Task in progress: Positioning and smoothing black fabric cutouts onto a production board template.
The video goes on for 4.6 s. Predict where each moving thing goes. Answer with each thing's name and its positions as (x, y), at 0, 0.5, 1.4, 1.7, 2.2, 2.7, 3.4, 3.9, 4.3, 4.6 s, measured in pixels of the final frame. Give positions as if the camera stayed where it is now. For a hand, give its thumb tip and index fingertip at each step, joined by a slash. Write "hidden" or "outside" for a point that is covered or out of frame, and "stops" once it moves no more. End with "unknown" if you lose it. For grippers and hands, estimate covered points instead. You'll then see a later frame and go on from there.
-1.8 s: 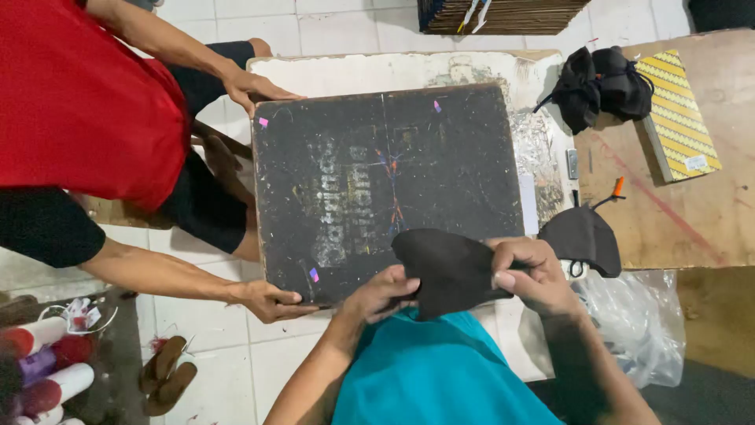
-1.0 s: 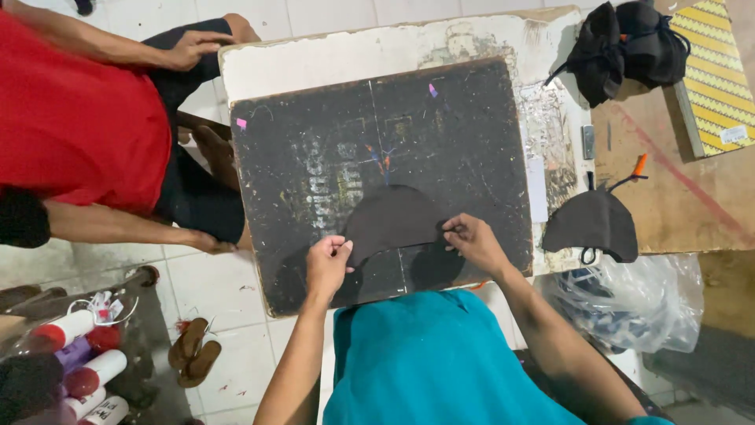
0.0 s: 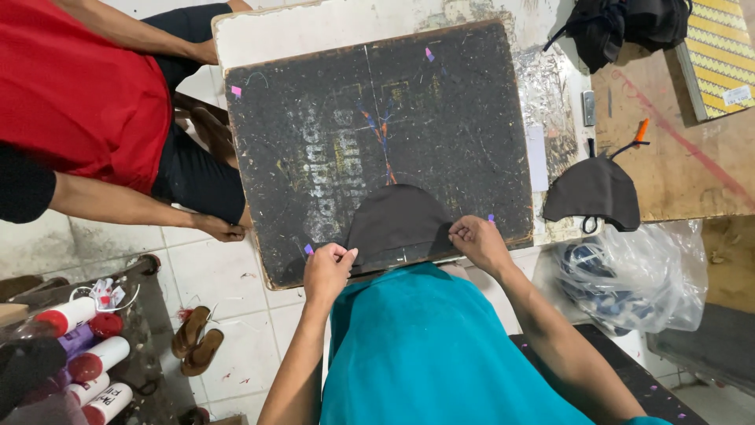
black semicircular fabric cutout: (593, 190) (593, 190) (593, 190) (593, 190) (593, 190) (608, 184) (616, 189) (574, 196) (425, 253) (439, 233)
left hand: (355, 253)/(350, 257) (354, 256)/(348, 261) (391, 272)/(366, 233) (391, 270)/(366, 233) (463, 214)/(437, 182) (471, 210)/(443, 179) (502, 249)/(460, 215) (471, 238)/(439, 204) (414, 231)/(422, 226) (428, 242)/(436, 235)
right hand: (453, 240)/(450, 234) (451, 244)/(448, 236) (380, 230)/(379, 192) (434, 270)/(435, 229) (586, 213)/(590, 199) (549, 223)/(564, 205) (637, 174)/(639, 182) (595, 214)/(589, 217) (450, 266)/(436, 258) (469, 172)/(417, 195)

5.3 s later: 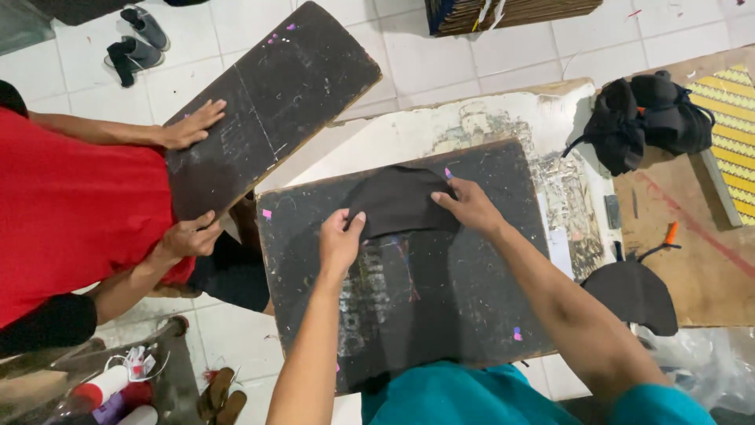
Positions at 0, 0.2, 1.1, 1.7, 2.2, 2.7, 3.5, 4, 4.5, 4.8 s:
left hand: (363, 215)/(362, 214) (351, 223)/(349, 224) (351, 243)/(351, 252) (348, 239)/(338, 243) (400, 249)/(375, 214) (395, 280)/(367, 246) (296, 388)/(278, 391) (439, 421)/(427, 416) (452, 424)/(438, 417) (469, 414)/(455, 404)
right hand: (435, 197)/(440, 198) (444, 208)/(452, 202) (457, 223)/(459, 230) (455, 228)/(468, 219) (379, 228)/(373, 187) (439, 272)/(451, 230) (500, 342)/(507, 306) (651, 314)/(647, 303) (584, 318)/(593, 311) (589, 312)/(599, 318)

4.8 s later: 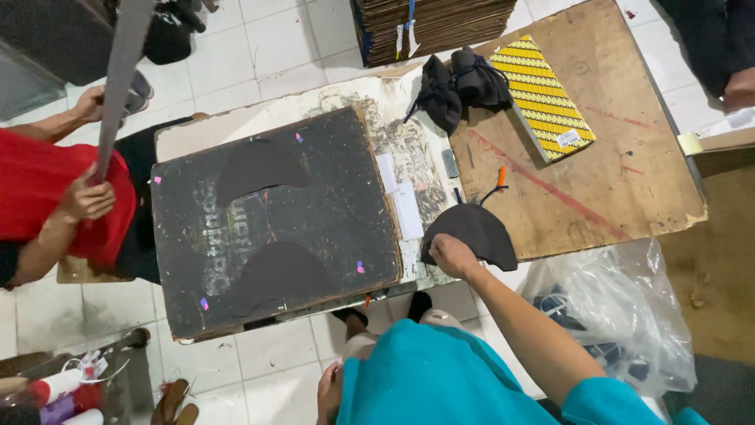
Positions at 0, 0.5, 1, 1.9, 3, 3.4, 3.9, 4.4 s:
black semicircular fabric cutout: (471, 231) (487, 228) (475, 239) (266, 297) (275, 234) (280, 234) (280, 248) (282, 264)
left hand: (340, 361)/(338, 359) (332, 370)/(328, 372) (361, 344)/(366, 342) (231, 307)/(258, 289) (221, 246)/(212, 223) (234, 243)/(236, 264) (225, 275)/(229, 265) (223, 294)/(225, 292)
right hand: (430, 249)/(438, 253) (509, 224)/(519, 225) (507, 231)/(498, 229) (243, 300)/(246, 294) (301, 232)/(304, 228) (301, 238)/(305, 235) (308, 261)/(309, 256) (313, 279)/(315, 275)

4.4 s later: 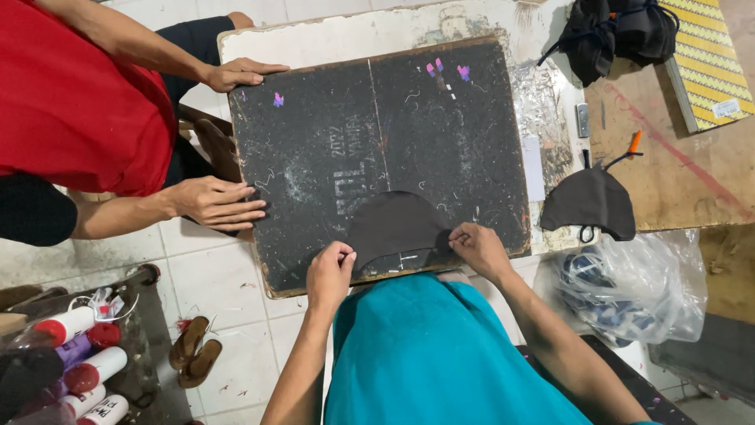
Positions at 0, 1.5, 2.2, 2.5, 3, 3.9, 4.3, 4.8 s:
black semicircular fabric cutout: (590, 198) (590, 198) (590, 198) (590, 198) (591, 196) (616, 193) (446, 252) (397, 203)
left hand: (353, 258)/(353, 254) (398, 276)/(396, 245) (417, 264)/(386, 231) (458, 213)/(432, 180) (472, 215)/(442, 184) (542, 244)/(524, 220) (449, 248)/(457, 228) (360, 190)/(366, 174)
right hand: (453, 245)/(450, 240) (427, 278)/(421, 237) (479, 277)/(477, 247) (572, 242)/(569, 229) (549, 236)/(559, 220) (656, 204)/(649, 208) (506, 231)/(490, 212) (433, 194)/(434, 194)

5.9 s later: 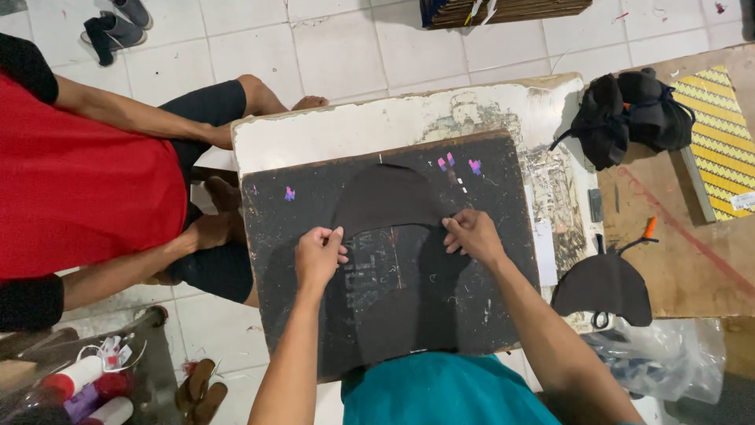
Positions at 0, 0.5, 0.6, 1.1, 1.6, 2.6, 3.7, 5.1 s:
black semicircular fabric cutout: (603, 284) (603, 284) (603, 284) (603, 284) (603, 284) (603, 284) (603, 284) (622, 295)
left hand: (339, 232)/(338, 237) (340, 236)/(339, 242) (341, 236)/(339, 243) (342, 220)/(333, 224) (338, 217)/(334, 222) (397, 235)/(389, 202) (347, 310)/(314, 283) outside
right hand: (446, 221)/(449, 229) (446, 225)/(450, 232) (446, 226)/(450, 232) (412, 185)/(415, 165) (401, 165)/(410, 164) (424, 250)/(437, 205) (511, 294)/(523, 259) (663, 306)/(673, 307)

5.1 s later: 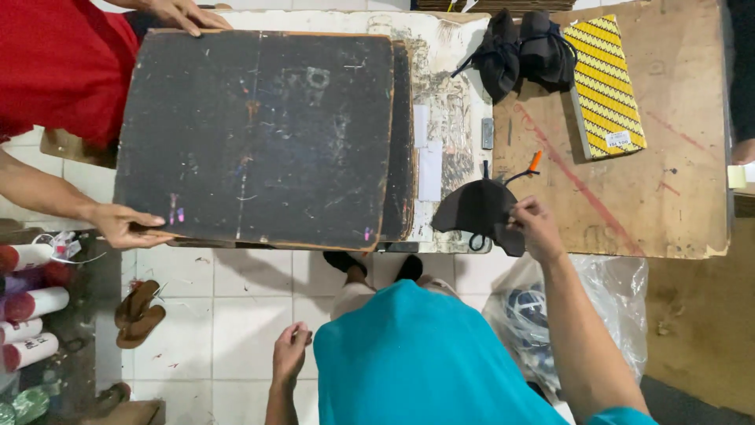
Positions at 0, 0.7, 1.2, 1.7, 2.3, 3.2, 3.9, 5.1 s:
black semicircular fabric cutout: (493, 213) (394, 252) (278, 220) (278, 164) (291, 168) (288, 191) (287, 190) (280, 187)
left hand: (304, 325)/(302, 323) (335, 218)/(378, 228) (274, 236)/(278, 238) (230, 145)/(234, 148) (235, 185)/(236, 179) (228, 208)/(226, 213) (160, 163)/(144, 150) (271, 190)/(269, 160)
right hand: (512, 209)/(519, 209) (429, 290)/(403, 261) (206, 215)/(219, 223) (299, 158)/(305, 154) (327, 187)/(329, 183) (326, 218)/(332, 206) (370, 200)/(404, 186) (260, 203)/(268, 166)

